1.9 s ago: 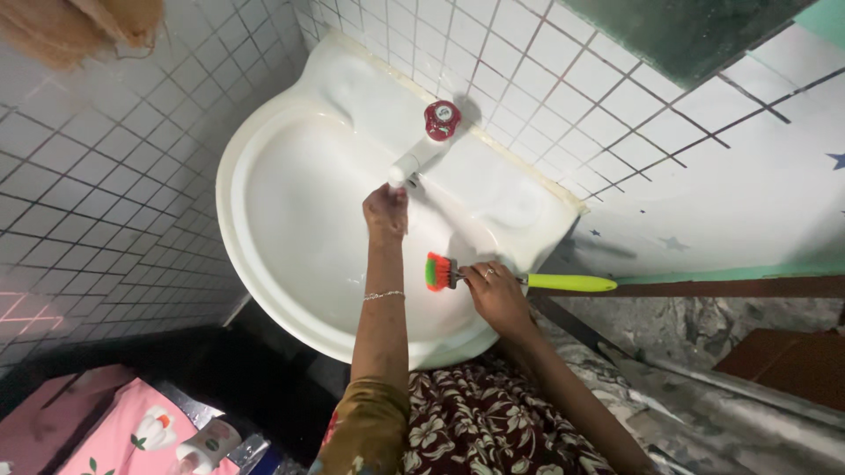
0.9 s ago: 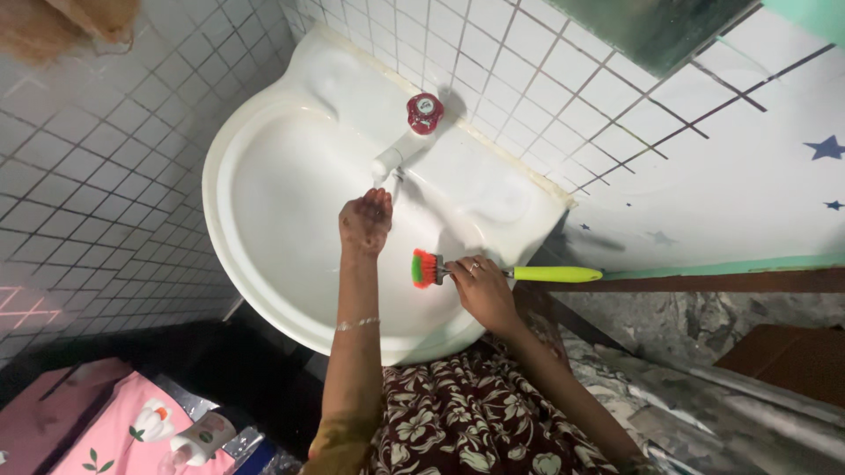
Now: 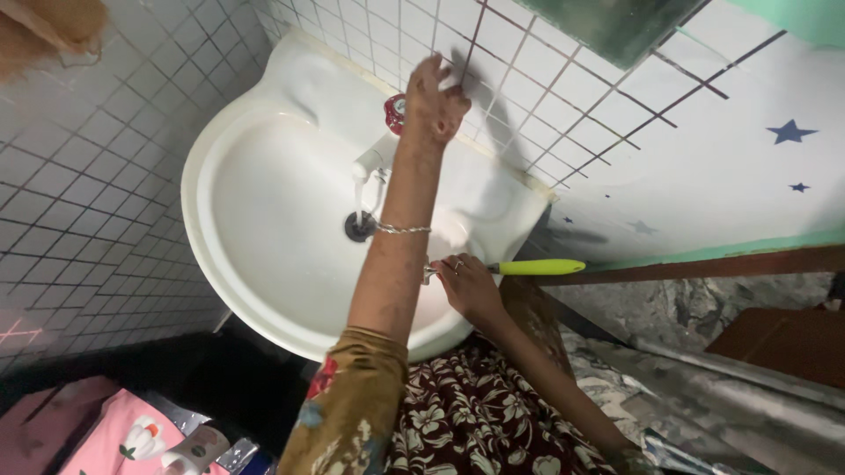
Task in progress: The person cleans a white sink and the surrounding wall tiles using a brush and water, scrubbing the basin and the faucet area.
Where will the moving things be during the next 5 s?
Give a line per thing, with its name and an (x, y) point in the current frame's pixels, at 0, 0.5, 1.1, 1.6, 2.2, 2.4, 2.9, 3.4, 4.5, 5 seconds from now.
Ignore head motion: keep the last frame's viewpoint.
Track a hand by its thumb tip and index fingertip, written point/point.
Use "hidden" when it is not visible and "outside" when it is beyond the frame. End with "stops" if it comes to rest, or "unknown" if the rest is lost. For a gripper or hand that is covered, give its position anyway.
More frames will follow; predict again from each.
scrub brush with lime green handle and orange bristles: (492, 268) (496, 268) (491, 267) (497, 265) (440, 278) (385, 265) (362, 278) (403, 226) (366, 214) (374, 205)
left hand: (431, 67)/(450, 71) (381, 193)/(403, 186) (379, 177)/(387, 177) (450, 141)/(457, 119) (382, 266)/(394, 257) (338, 255)/(350, 246) (329, 256)/(338, 260) (373, 214)/(378, 214) (369, 207)/(375, 203) (380, 207)/(388, 199)
right hand: (440, 275)/(436, 266) (445, 277)/(439, 265) (442, 277)/(434, 266) (446, 275)/(441, 265) (401, 270)/(401, 270) (379, 216)/(372, 222) (442, 145)/(438, 147) (516, 171)/(507, 167) (478, 241)/(506, 220) (466, 187)/(457, 181)

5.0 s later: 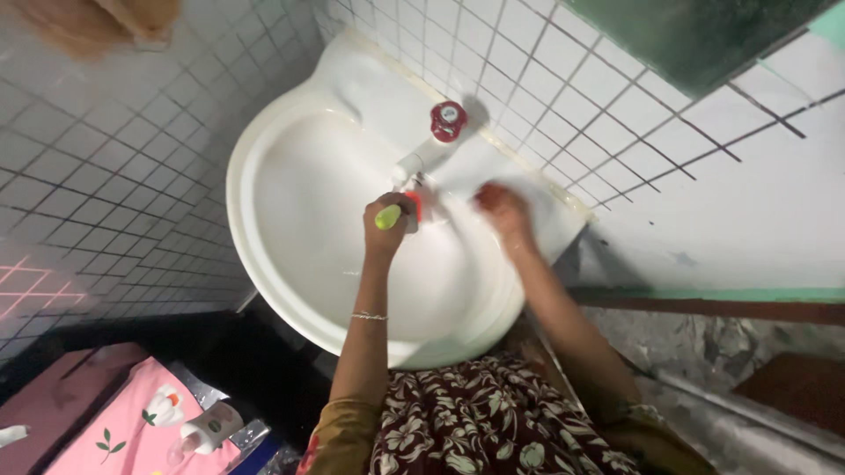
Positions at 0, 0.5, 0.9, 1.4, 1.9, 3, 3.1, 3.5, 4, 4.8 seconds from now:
scrub brush with lime green handle and orange bristles: (396, 212) (361, 253) (373, 223) (390, 199) (357, 224) (366, 222) (369, 221) (382, 216) (374, 216) (376, 220)
left hand: (401, 215)/(410, 207) (371, 247)/(376, 240) (381, 213)/(384, 220) (398, 194)/(404, 191) (364, 214)/(370, 209) (372, 210)/(379, 208) (377, 210)/(383, 209) (390, 201)/(395, 204) (381, 207)/(385, 202) (382, 216)/(387, 205)
right hand: (488, 200)/(479, 193) (408, 175)/(404, 181) (461, 96)/(447, 96) (481, 184)/(468, 179) (427, 187)/(421, 197) (433, 180)/(427, 184) (430, 182)/(424, 187) (509, 53)/(502, 64) (444, 197)/(440, 195) outside/(481, 5)

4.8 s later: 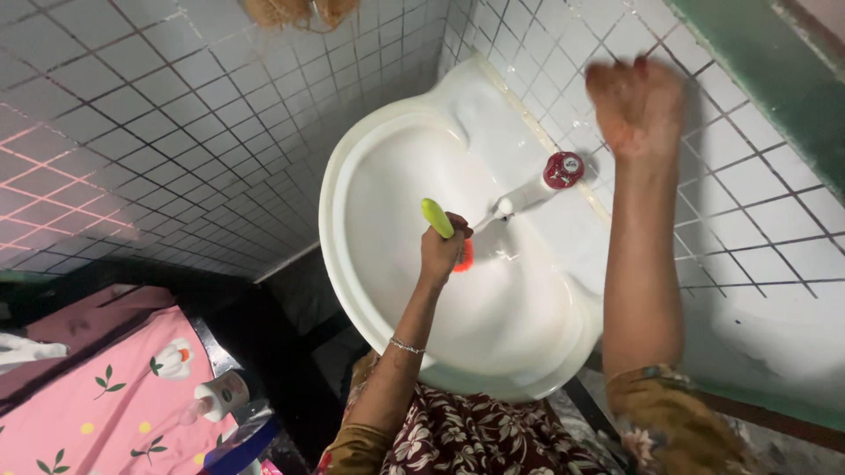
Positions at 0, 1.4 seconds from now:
right hand: (653, 69)/(648, 81) (460, 161)/(459, 174)

